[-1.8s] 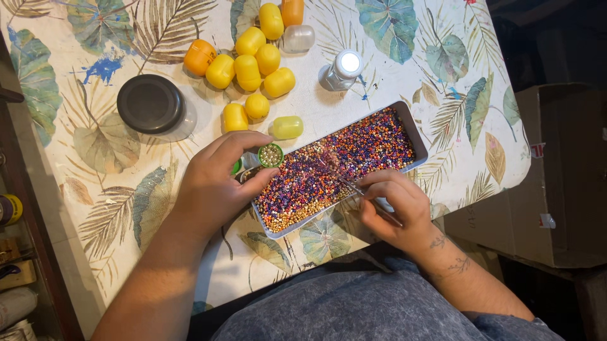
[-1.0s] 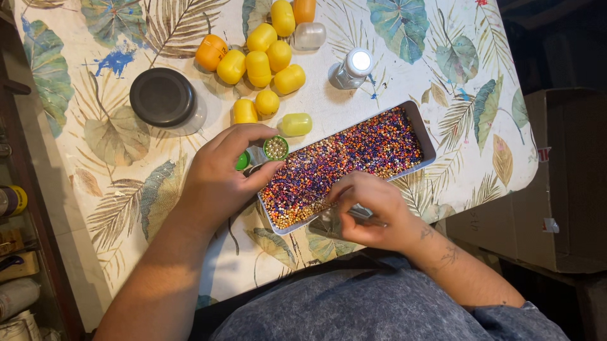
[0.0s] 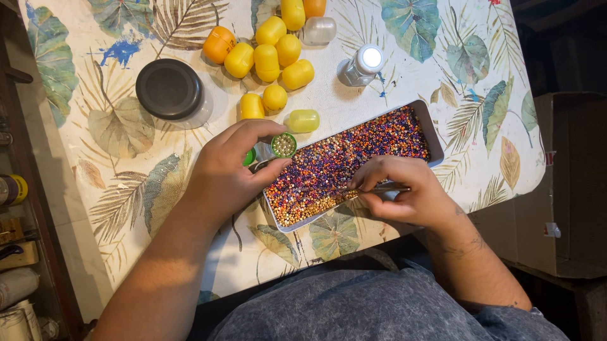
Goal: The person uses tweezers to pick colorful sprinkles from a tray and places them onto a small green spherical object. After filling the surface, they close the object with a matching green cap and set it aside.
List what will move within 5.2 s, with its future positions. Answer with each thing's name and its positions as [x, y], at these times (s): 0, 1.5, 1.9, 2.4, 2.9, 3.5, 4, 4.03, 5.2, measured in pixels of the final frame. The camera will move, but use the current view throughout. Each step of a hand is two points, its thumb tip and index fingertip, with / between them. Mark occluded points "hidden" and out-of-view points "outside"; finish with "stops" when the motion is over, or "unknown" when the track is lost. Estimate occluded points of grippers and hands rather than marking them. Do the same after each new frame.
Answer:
green capsule half with beads: [284, 145] [284, 145] [283, 145] [281, 145] [273, 136] [274, 137] [278, 139] stops
metal tweezers: [365, 191] [388, 187] [347, 175] [339, 180] [338, 178] [339, 206] [376, 188] [378, 186] [355, 194]
left hand: [286, 157]/[286, 125] [287, 156]/[285, 126] [286, 157]/[285, 127] [285, 156]/[284, 126] [277, 148]/[273, 117] [277, 148]/[273, 117] [280, 153]/[277, 120] stops
right hand: [357, 197]/[364, 193] [383, 193]/[389, 191] [344, 181]/[348, 176] [339, 184]/[342, 182] [341, 181]/[347, 177] [330, 209]/[334, 209] [377, 194]/[378, 194] [381, 193]/[383, 192] [361, 202]/[361, 204]

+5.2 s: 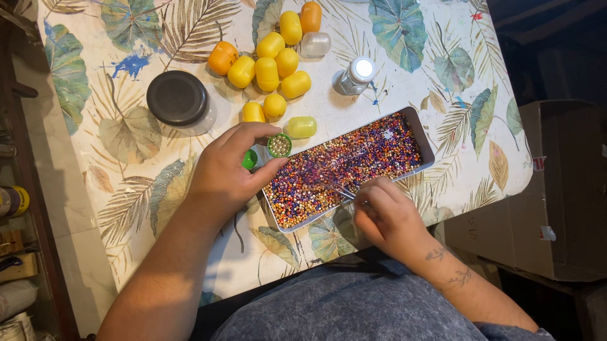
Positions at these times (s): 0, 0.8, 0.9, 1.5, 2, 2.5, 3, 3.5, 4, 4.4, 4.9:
green capsule half with beads: [279, 145] [285, 151] [285, 153] [289, 154] [233, 154] [199, 150] [230, 158] [265, 147] [304, 136] [300, 146] [298, 151]
green capsule cap: [249, 159] [249, 159] [249, 159] [249, 159] [249, 159] [249, 159] [235, 140] [268, 141] [309, 131] [306, 140] [304, 145]
metal tweezers: [351, 196] [409, 166] [431, 161] [415, 150] stops
left hand: [281, 158]/[278, 127] [286, 166]/[286, 137] [289, 168]/[286, 139] [292, 164]/[288, 137] [241, 166]/[223, 138] [209, 161]/[185, 135] [239, 169]/[221, 140] [271, 156]/[257, 121] [313, 143]/[301, 110] [314, 153]/[305, 119] [316, 157]/[306, 117]
right hand: [357, 204]/[357, 206] [419, 176]/[422, 173] [443, 169]/[440, 169] [420, 156]/[424, 150] [331, 165]/[332, 157] [249, 170]/[243, 151] [226, 150]/[216, 117] [270, 150]/[246, 123] [316, 122]/[300, 115] [310, 128]/[286, 138] [306, 129]/[278, 138]

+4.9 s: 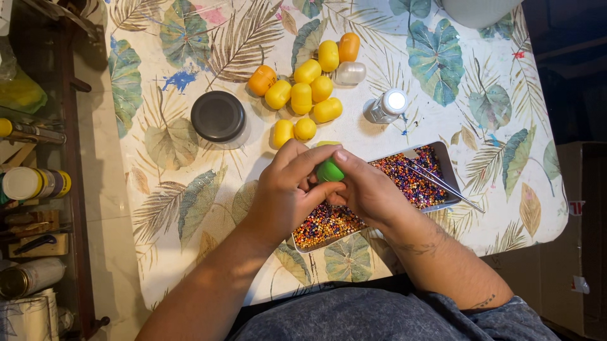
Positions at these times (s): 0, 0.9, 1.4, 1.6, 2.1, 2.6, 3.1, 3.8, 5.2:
green capsule half with beads: [324, 175] [324, 179] hidden hidden hidden hidden hidden [344, 145] [504, 80]
green capsule cap: [331, 170] [332, 176] [330, 178] [330, 179] [333, 179] [334, 178] [336, 180] [356, 141] [516, 77]
left hand: [342, 183]/[337, 146] [340, 190]/[340, 156] [339, 190]/[341, 160] [336, 190]/[339, 159] [336, 191]/[338, 160] [336, 192]/[337, 160] [337, 193]/[339, 162] [331, 175]/[319, 143] [320, 171]/[328, 163]
right hand: [335, 156]/[306, 160] [332, 164]/[302, 166] [330, 168]/[311, 170] [330, 167]/[318, 167] [328, 170]/[317, 170] [326, 173]/[318, 170] [327, 174]/[321, 168] [345, 153]/[348, 127] [516, 89]/[525, 68]

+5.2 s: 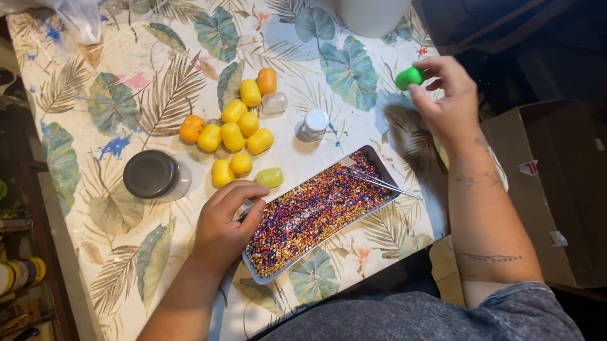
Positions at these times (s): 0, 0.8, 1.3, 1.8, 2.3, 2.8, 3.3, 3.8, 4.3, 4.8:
green capsule half with beads: [403, 81] [385, 84] [379, 90] stops
green capsule cap: [413, 77] [394, 80] [385, 81] stops
small glass jar with silver lid: [312, 126] [312, 126] [312, 126] [311, 126] [278, 178] [258, 204] [323, 140] [333, 121] stops
left hand: [261, 201]/[267, 192] [259, 202]/[265, 195] [259, 202]/[265, 196] [247, 202]/[265, 196] [271, 212]/[255, 180] [262, 212]/[253, 185] [255, 197]/[244, 176] [258, 197]/[258, 183] [256, 196]/[261, 183] [250, 191]/[256, 185]
right hand: [416, 86]/[416, 67] [388, 92]/[396, 73] [384, 104]/[390, 73] [323, 138]/[306, 112] [280, 197]/[282, 160] [237, 221]/[248, 191] [313, 147]/[326, 125] [332, 132]/[332, 110] [373, 173]/[378, 143] [399, 199]/[393, 188]

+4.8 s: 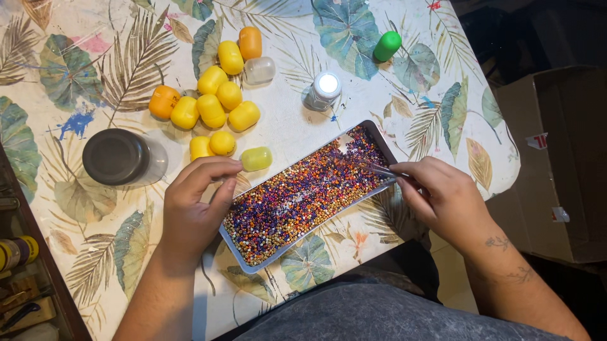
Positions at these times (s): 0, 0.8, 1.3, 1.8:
metal tweezers: [381, 170] [386, 153] [378, 159] [374, 172]
clear plastic capsule: [258, 71] [258, 71] [268, 69] [300, 150]
left hand: [231, 177]/[239, 170] [251, 169]/[243, 141] [261, 91]/[259, 65] [303, 168]/[300, 140]
right hand: [400, 182]/[394, 170] [397, 160]/[396, 152] [393, 165]/[392, 148] [388, 178]/[385, 152]

